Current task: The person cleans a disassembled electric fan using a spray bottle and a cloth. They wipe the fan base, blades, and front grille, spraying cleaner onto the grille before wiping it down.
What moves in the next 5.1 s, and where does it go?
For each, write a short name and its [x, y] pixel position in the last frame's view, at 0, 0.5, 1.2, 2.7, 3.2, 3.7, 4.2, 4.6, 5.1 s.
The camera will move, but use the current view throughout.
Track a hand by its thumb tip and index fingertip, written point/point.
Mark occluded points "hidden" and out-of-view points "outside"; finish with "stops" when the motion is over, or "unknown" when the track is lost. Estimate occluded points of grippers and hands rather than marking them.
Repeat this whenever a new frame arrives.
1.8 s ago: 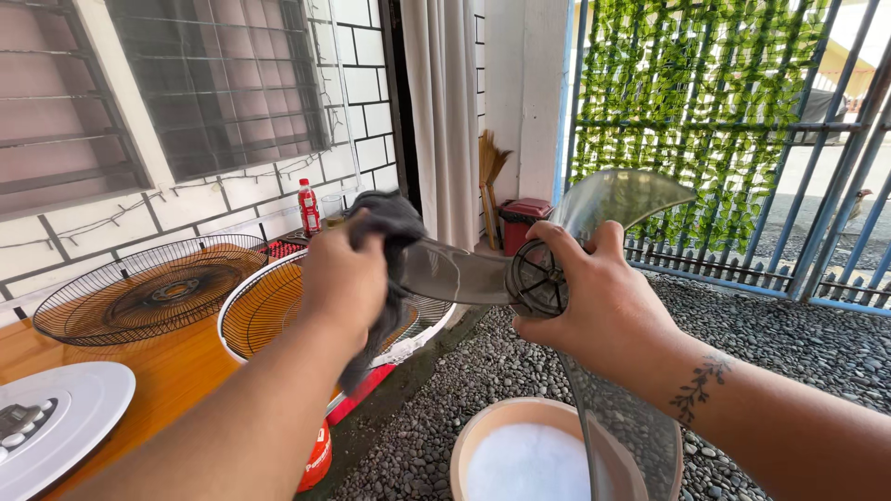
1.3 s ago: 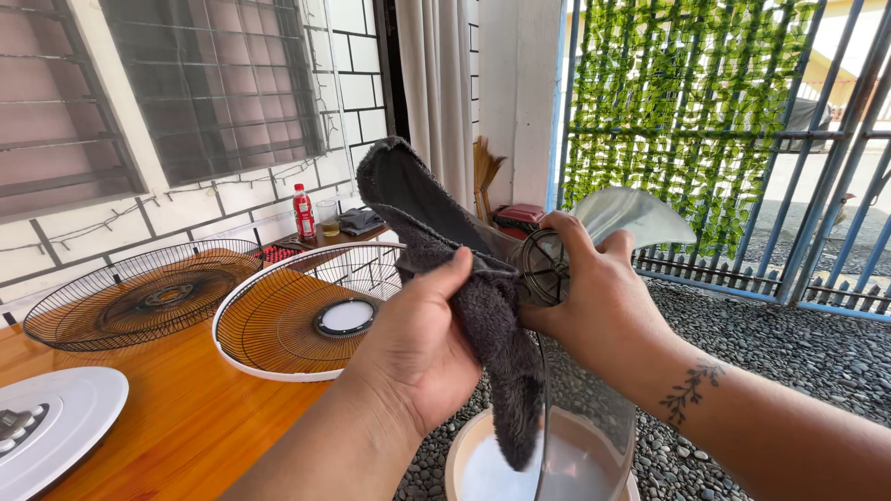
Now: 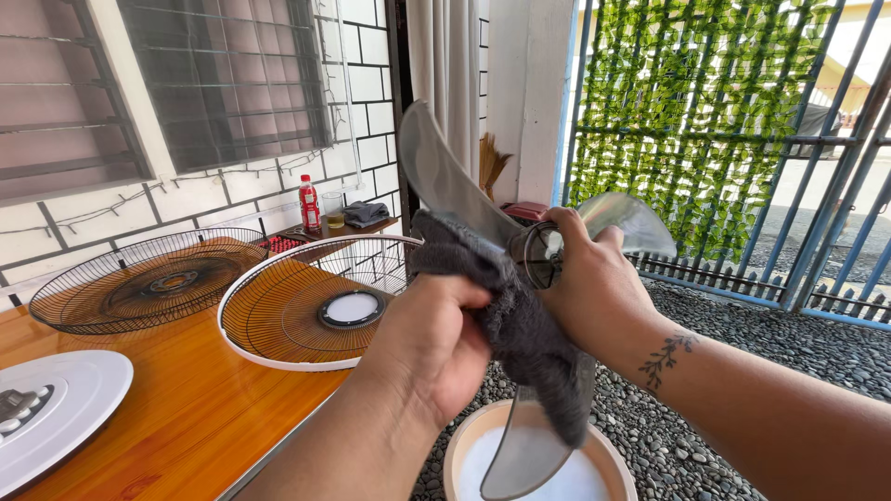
translucent three-blade fan propeller: [543, 253] [526, 304] [525, 312] [539, 330] [533, 319] [515, 323] [537, 296] [511, 239] [561, 270]
dark gray cleaning cloth: [508, 309] [418, 337] [345, 292] [494, 437] [470, 419] [486, 433] [483, 456] [485, 423] [467, 430]
left hand: [488, 259]/[497, 233] [421, 265]/[417, 280] [368, 240]/[361, 247] [512, 352]/[544, 397] [483, 377]/[473, 369] [504, 393]/[514, 381] [488, 489]/[511, 427] [502, 418]/[503, 382] [466, 441]/[458, 419]
right hand: [545, 292]/[552, 210] [496, 361]/[520, 250] [492, 362]/[503, 254] [574, 393]/[489, 326] [564, 367]/[480, 303] [552, 376]/[471, 317] [580, 328]/[485, 294] [506, 277]/[563, 244] [522, 291]/[568, 245]

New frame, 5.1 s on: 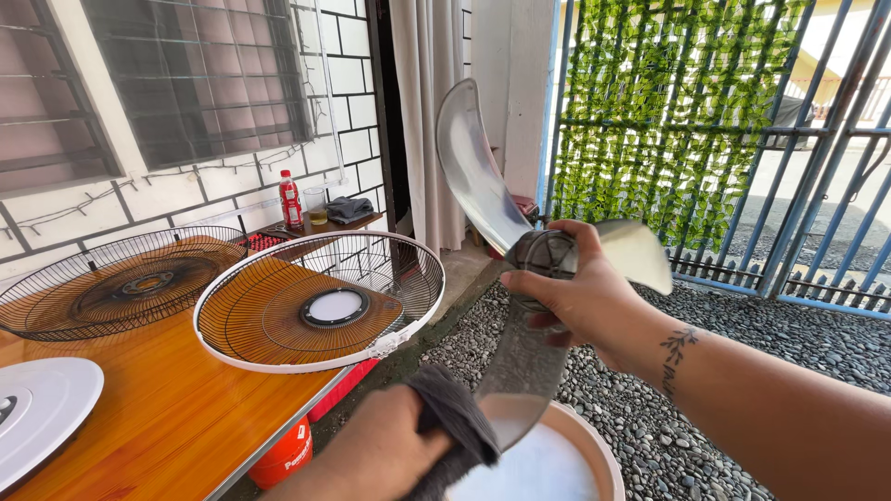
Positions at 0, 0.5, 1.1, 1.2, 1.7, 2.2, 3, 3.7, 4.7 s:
translucent three-blade fan propeller: [543, 262] [523, 268] [508, 277] [499, 277] [537, 273] [543, 275] [553, 275] [476, 273] [495, 266]
dark gray cleaning cloth: [452, 424] [477, 301] [473, 300] [460, 293] [355, 220] [398, 154] [389, 381] [429, 397] [404, 253]
left hand: [450, 436]/[444, 414] [447, 195]/[500, 239] [486, 240]/[473, 245] [467, 229]/[446, 241] [399, 150]/[374, 166] [475, 129]/[486, 222] [400, 356]/[394, 350] [443, 316]/[423, 339] [466, 251]/[437, 233]
right hand: [503, 284]/[550, 236] [502, 284]/[528, 250] [488, 321]/[501, 238] [485, 322]/[500, 233] [500, 322]/[534, 217] [539, 324]/[515, 260] [555, 337]/[512, 249] [517, 305]/[485, 218] [500, 279]/[487, 248]

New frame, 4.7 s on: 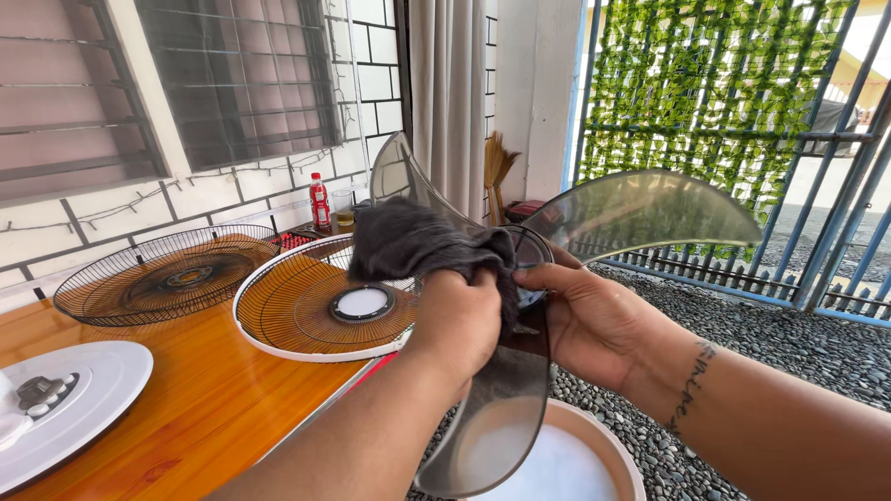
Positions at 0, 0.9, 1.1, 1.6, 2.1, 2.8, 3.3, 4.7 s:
translucent three-blade fan propeller: [521, 264] [506, 283] [509, 279] [495, 300] [366, 301] [121, 260] outside outside
dark gray cleaning cloth: [432, 250] [417, 304] [357, 268] [329, 296] [346, 329] outside [21, 400] outside
left hand: [492, 250]/[464, 232] [410, 247]/[416, 247] [354, 208]/[354, 210] [323, 247]/[320, 257] [347, 350]/[350, 302] outside outside/[28, 340] outside
right hand: [526, 277]/[513, 247] [523, 290]/[509, 256] [530, 282]/[512, 253] [517, 299]/[496, 274] [413, 304]/[380, 267] [245, 260]/[232, 241] [70, 330]/[56, 320] outside

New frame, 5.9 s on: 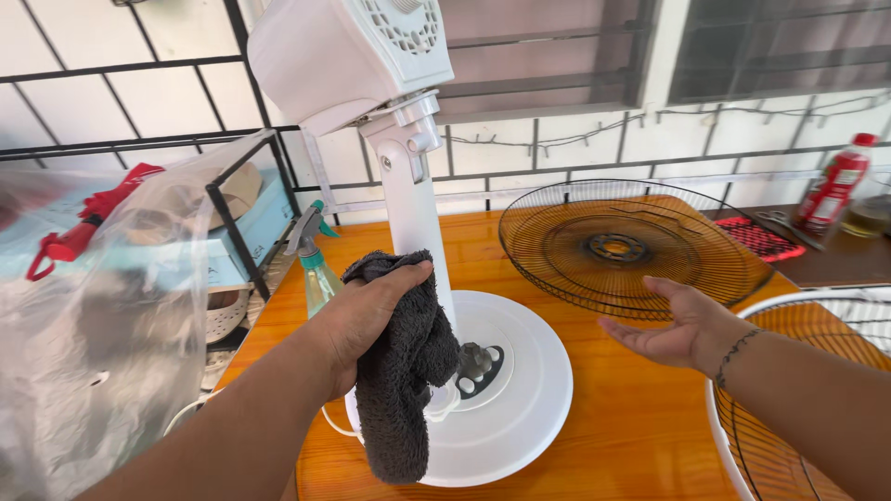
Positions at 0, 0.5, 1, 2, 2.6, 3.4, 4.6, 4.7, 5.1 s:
dark gray cleaning cloth: [401, 362] [446, 358] [512, 333] outside hidden [745, 463] [761, 481] outside outside
black wire fan grille: [624, 248] [603, 241] [655, 158] outside outside [851, 345] outside outside outside
green spray bottle: [320, 278] [320, 278] [320, 278] [320, 278] [320, 278] [320, 278] [293, 399] outside hidden
left hand: [428, 266]/[435, 296] [463, 259]/[461, 290] [501, 214]/[537, 260] outside unknown
right hand: [648, 282]/[631, 315] [617, 299]/[599, 298] [695, 276]/[664, 269] unknown

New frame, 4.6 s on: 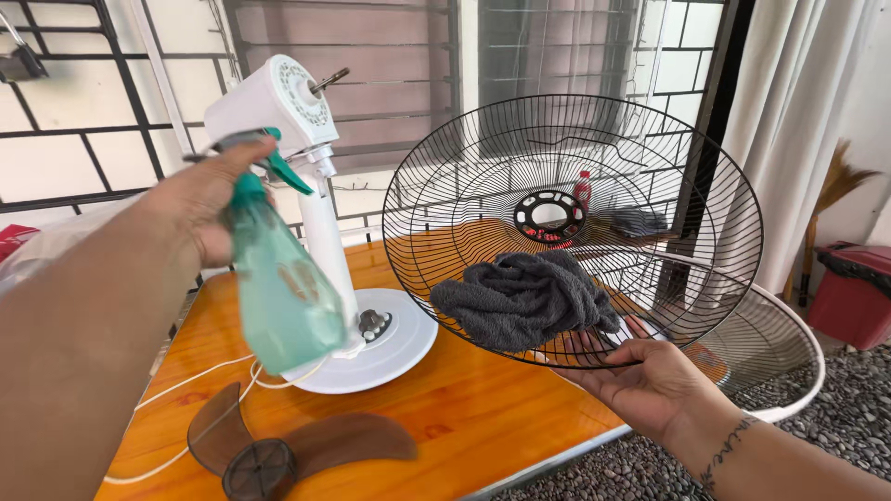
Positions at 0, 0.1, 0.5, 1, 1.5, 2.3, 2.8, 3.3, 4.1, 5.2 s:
dark gray cleaning cloth: [522, 299] [531, 308] [594, 367] [595, 391] [603, 460] outside [757, 494] [731, 468] outside [489, 451]
black wire fan grille: [560, 225] [573, 227] [597, 258] [604, 282] [600, 326] [841, 386] [782, 355] [775, 344] [677, 279] [530, 429]
green spray bottle: [281, 278] [311, 346] outside outside [502, 439] [581, 498] [469, 392] [447, 364] [469, 412] [469, 412]
left hand: [275, 143]/[264, 167] [340, 191]/[340, 191] [548, 414]/[542, 418] [551, 392]/[547, 397] [626, 303]/[627, 313] [689, 474]/[682, 486] [522, 291]/[519, 297] [465, 315]/[431, 330] outside [536, 413]/[496, 295]
right hand: [609, 357]/[600, 325] [631, 367]/[606, 348] [696, 432]/[664, 397] [710, 462]/[674, 417] outside/[723, 425] outside outside outside outside/[831, 448] outside

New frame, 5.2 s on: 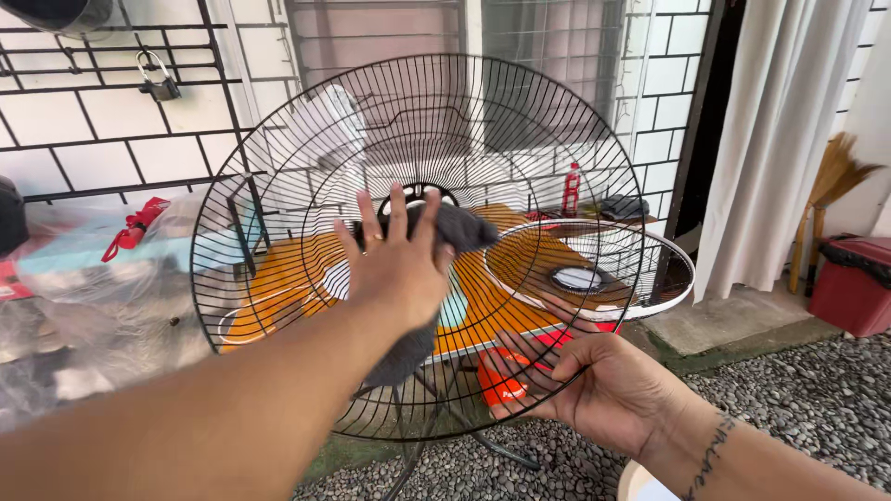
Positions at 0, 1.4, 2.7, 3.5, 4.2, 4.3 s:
dark gray cleaning cloth: [418, 271] [511, 350] [481, 293] [388, 339] [435, 274] [396, 293]
black wire fan grille: [418, 237] [403, 251] [433, 234] [395, 250] [388, 228] [388, 232]
left hand: [437, 251]/[425, 203] [486, 407]/[524, 366] [455, 370]/[467, 356] [511, 346]/[514, 277] [464, 251]/[460, 204] [440, 212]/[428, 176]
right hand: [559, 368]/[519, 325] [560, 358]/[534, 307] [537, 285]/[544, 263] [547, 323]/[513, 279] [533, 320]/[504, 265] [533, 314]/[501, 266]

